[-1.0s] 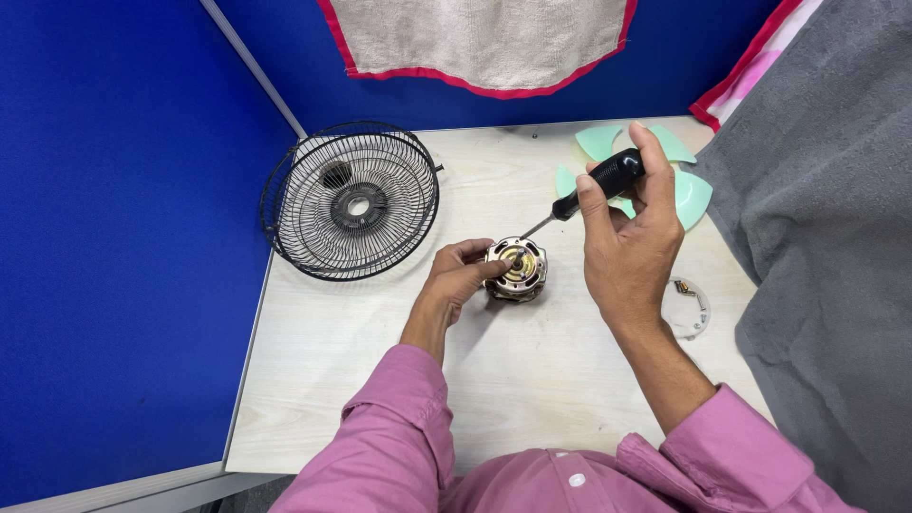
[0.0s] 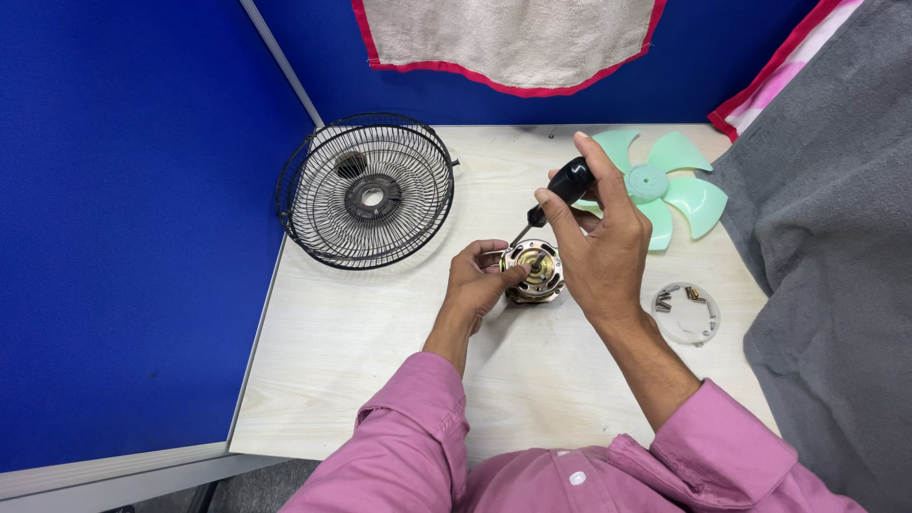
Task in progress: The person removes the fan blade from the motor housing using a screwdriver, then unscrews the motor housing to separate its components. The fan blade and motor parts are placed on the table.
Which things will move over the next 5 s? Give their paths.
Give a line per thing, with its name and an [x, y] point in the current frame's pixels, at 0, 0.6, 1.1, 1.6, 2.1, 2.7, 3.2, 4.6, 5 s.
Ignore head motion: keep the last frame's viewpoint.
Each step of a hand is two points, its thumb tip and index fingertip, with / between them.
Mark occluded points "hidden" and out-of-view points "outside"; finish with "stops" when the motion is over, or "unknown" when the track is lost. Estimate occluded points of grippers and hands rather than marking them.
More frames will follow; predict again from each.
black-handled screwdriver: [556, 197] [550, 201] [542, 194] [537, 194] [544, 193] [541, 195] [546, 195] [555, 189] [567, 187]
left hand: [530, 273]/[508, 248] [529, 273]/[509, 252] [530, 273]/[509, 254] [531, 273]/[510, 253] [531, 273]/[510, 253] [530, 273]/[511, 252] [532, 276]/[513, 253] [526, 261]/[512, 249] [522, 250]/[515, 249]
right hand: [543, 195]/[576, 138] [535, 201]/[566, 142] [533, 199]/[554, 149] [531, 185]/[548, 136] [551, 181]/[564, 136] [538, 191]/[560, 149] [550, 192]/[567, 146] [566, 179]/[588, 135] [582, 177]/[607, 135]

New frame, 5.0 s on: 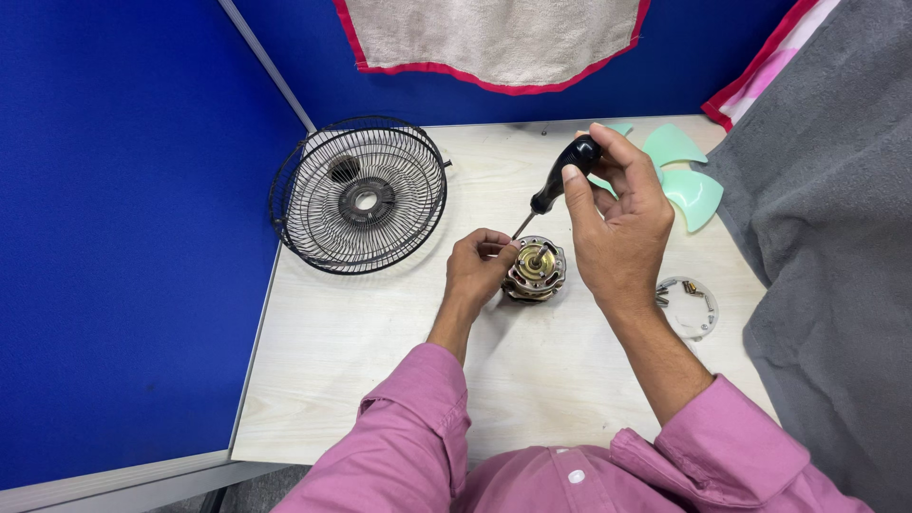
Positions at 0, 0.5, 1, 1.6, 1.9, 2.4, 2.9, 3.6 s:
black-handled screwdriver: [556, 182] [567, 178] [554, 231] [496, 323] [494, 324] [524, 265] [630, 242] [720, 286]
small metal screw: [510, 242] [494, 234] hidden hidden hidden [446, 267] [588, 273] [684, 301]
left hand: [516, 247]/[510, 246] [499, 236]/[498, 237] [462, 283]/[461, 286] [485, 308]/[477, 311] [478, 310]/[481, 305] [462, 263]/[462, 264] [580, 253]/[581, 250] [681, 289]/[666, 298]
right hand: [571, 172]/[594, 130] [597, 159]/[630, 120] [582, 217]/[618, 218] [526, 319]/[514, 324] [517, 343]/[499, 324] [498, 299]/[506, 306] [598, 265]/[594, 252] [687, 313]/[687, 310]

